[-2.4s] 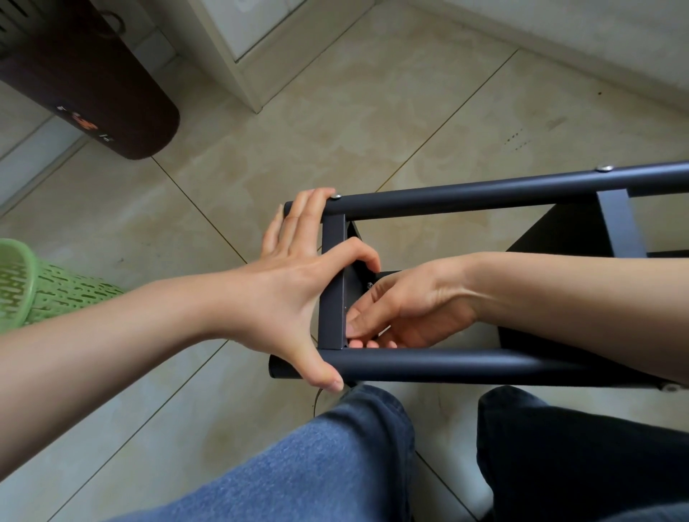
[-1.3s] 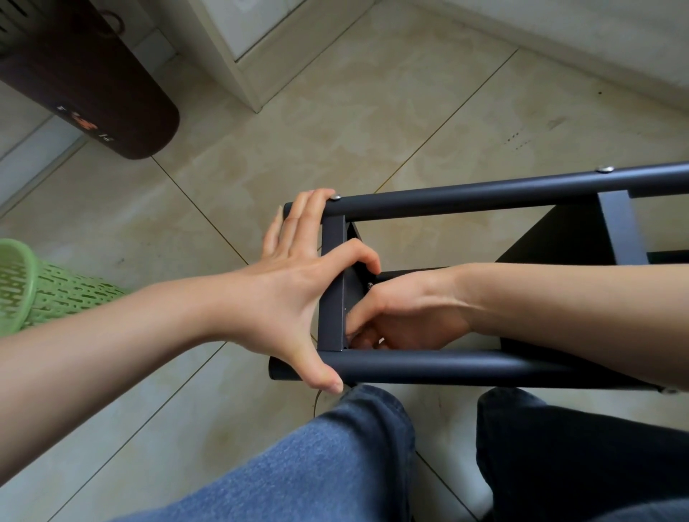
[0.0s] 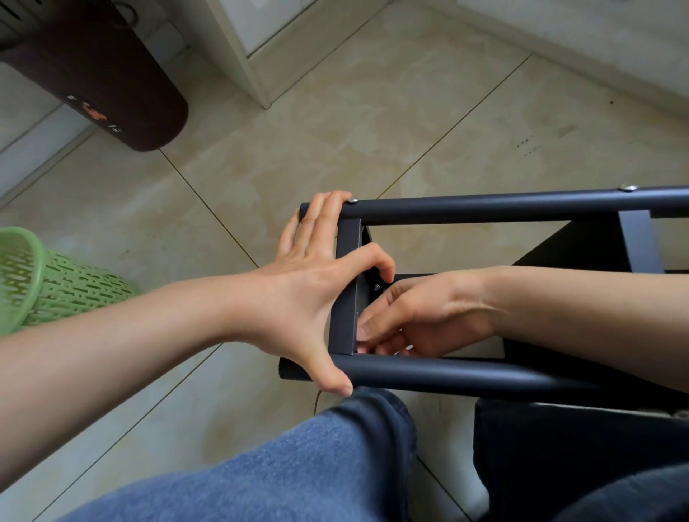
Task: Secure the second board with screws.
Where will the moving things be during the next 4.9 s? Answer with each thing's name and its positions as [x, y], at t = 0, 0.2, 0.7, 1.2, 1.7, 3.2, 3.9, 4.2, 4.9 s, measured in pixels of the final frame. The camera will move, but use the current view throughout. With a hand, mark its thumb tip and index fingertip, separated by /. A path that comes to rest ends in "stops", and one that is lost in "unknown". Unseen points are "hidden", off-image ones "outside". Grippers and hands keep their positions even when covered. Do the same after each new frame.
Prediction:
black three-tier shelf rack: [579, 250] [580, 249] [579, 249] [580, 248] [582, 248] [585, 251] [589, 250] [595, 251] [628, 340]
left hand: [352, 393]/[389, 276] [351, 393]/[389, 278] [352, 394]/[389, 281] [352, 394]/[389, 278] [352, 397]/[389, 279] [346, 397]/[392, 284] [348, 397]/[390, 281] [348, 393]/[399, 264] [358, 371]/[339, 253]
right hand: [353, 343]/[359, 350] [351, 344]/[364, 355] [353, 344]/[359, 354] [354, 343]/[360, 353] [353, 343]/[364, 354] [353, 345]/[368, 353] [353, 345]/[359, 350] [359, 336]/[359, 344] [472, 399]/[452, 356]

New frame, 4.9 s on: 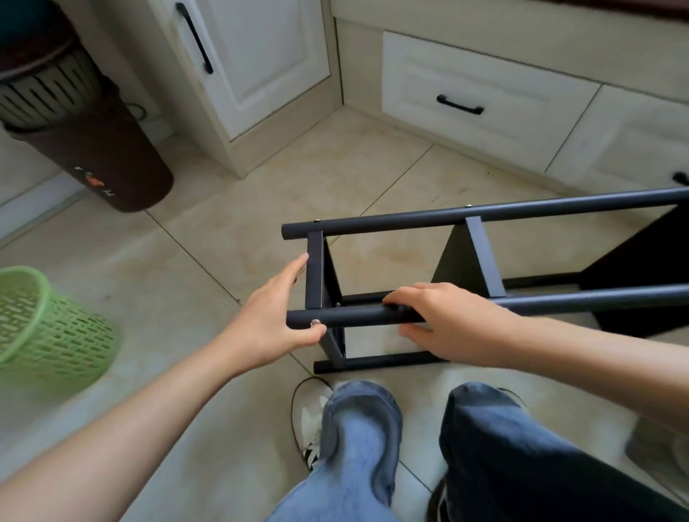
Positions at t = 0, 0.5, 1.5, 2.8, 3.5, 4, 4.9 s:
black three-tier shelf rack: [468, 274] [466, 273] [466, 255] outside outside outside outside
left hand: [325, 325]/[309, 248] [337, 339]/[295, 304] [315, 212]/[323, 203] outside outside unknown
right hand: [396, 325]/[384, 306] [395, 315]/[377, 297] [424, 194]/[410, 181] outside outside outside [657, 493]/[646, 476]

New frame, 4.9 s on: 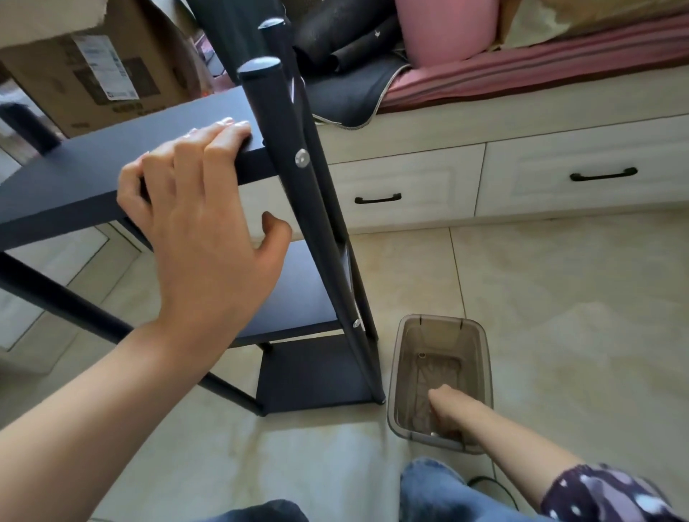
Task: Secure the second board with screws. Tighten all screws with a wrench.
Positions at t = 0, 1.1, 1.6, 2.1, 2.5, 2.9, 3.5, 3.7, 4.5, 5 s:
black three-tier shelf rack: [282, 301] [250, 300] [215, 314] [124, 362] [54, 371] [83, 339] [139, 361] [120, 373] [93, 358] [69, 372]
small silver wrench: hidden [412, 353] [355, 290] [226, 213] [241, 241] [247, 254] [278, 252] [260, 246] [58, 179] [11, 167]
left hand: [260, 208]/[230, 127] [252, 167]/[235, 130] [232, 207]/[218, 149] [82, 280]/[74, 215] [194, 291]/[102, 207] [194, 256]/[123, 189] [171, 196]/[123, 136] [97, 149]/outside outside outside
right hand: [443, 419]/[438, 410] [418, 368]/[415, 366] [358, 272]/[359, 276] [232, 222]/[243, 221] [251, 240]/[257, 245] [258, 256]/[260, 257] [297, 255]/[292, 256] [279, 252]/[279, 254] [65, 193]/[67, 195] [40, 192]/[28, 181]

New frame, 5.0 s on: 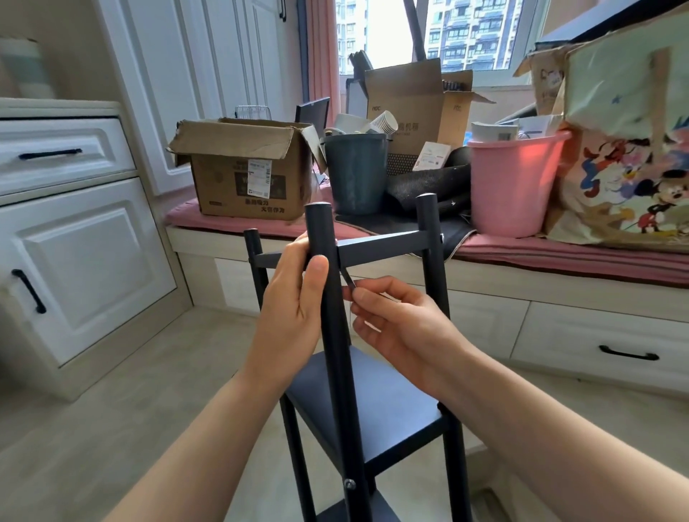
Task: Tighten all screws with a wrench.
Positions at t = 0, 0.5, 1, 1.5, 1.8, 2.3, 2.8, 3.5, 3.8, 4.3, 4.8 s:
right hand: [353, 295]/[357, 290] [336, 293]/[338, 286] [335, 286]/[337, 278] [346, 297]/[350, 298] [352, 292]/[355, 292] [350, 288]/[357, 288] [331, 290]/[335, 289] [339, 288]/[348, 295] [339, 283]/[352, 292] [340, 292]/[342, 281] [338, 290]/[335, 283]

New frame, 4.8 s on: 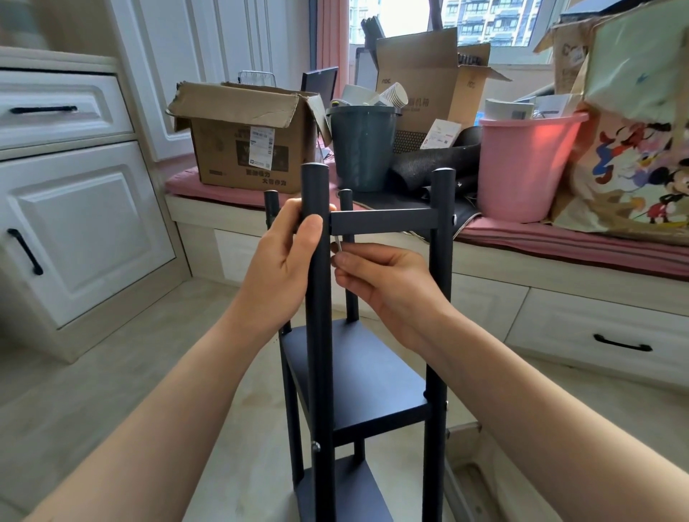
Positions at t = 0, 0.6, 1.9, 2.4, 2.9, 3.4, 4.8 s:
black three-tier shelf rack: [350, 377] [350, 377] [350, 378] [355, 377] [350, 377] [348, 383] [334, 381]
small silver wrench: [339, 245] hidden [340, 244] [336, 249] [333, 254] [432, 270] [339, 305]
left hand: [317, 212]/[335, 220] [321, 212]/[339, 218] [313, 212]/[332, 221] [316, 212]/[339, 218] [303, 212]/[329, 214] [342, 260]/[318, 199] [263, 233]/[228, 170]
right hand: [337, 259]/[335, 252] [329, 256]/[320, 245] [345, 260]/[339, 254] [334, 256]/[325, 246] [335, 274]/[330, 269] [430, 289]/[428, 291] [350, 318]/[345, 307]

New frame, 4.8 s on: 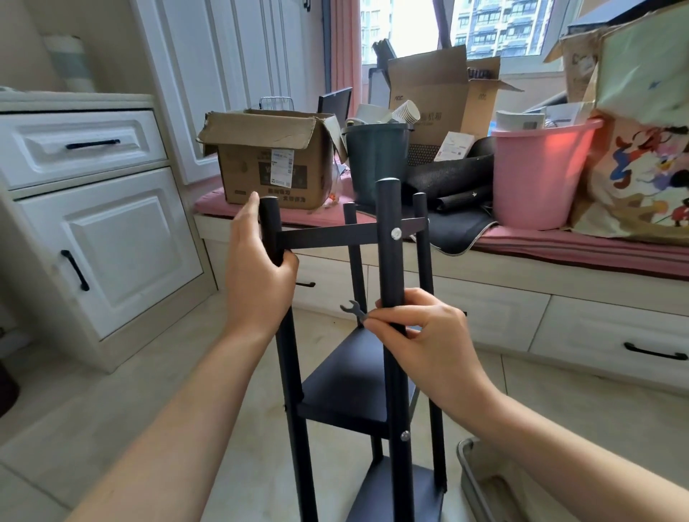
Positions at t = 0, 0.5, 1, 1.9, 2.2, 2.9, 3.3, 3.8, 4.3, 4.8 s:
black three-tier shelf rack: [355, 382] [344, 381] [342, 377] [332, 375] [330, 377] [328, 381] [314, 380] [308, 374] [316, 369] [337, 370]
small silver wrench: [358, 312] [359, 307] [360, 301] [344, 272] [343, 267] [326, 261] [310, 264] [299, 266] [288, 268] [301, 279]
left hand: [288, 248]/[258, 194] [384, 238]/[363, 207] [351, 245]/[337, 214] [320, 235]/[331, 227] [327, 236]/[332, 228] [310, 239]/[322, 231] [295, 238]/[303, 233] [274, 246]/[285, 239] [266, 247]/[278, 242] [275, 265]/[289, 258]
right hand: [369, 324]/[364, 314] [353, 321]/[347, 310] [367, 315]/[363, 317] [341, 282]/[340, 285] [343, 276]/[339, 278] [327, 272]/[327, 275] [308, 275]/[304, 277] [281, 280]/[277, 274] [293, 283]/[283, 285] [309, 287]/[303, 292]

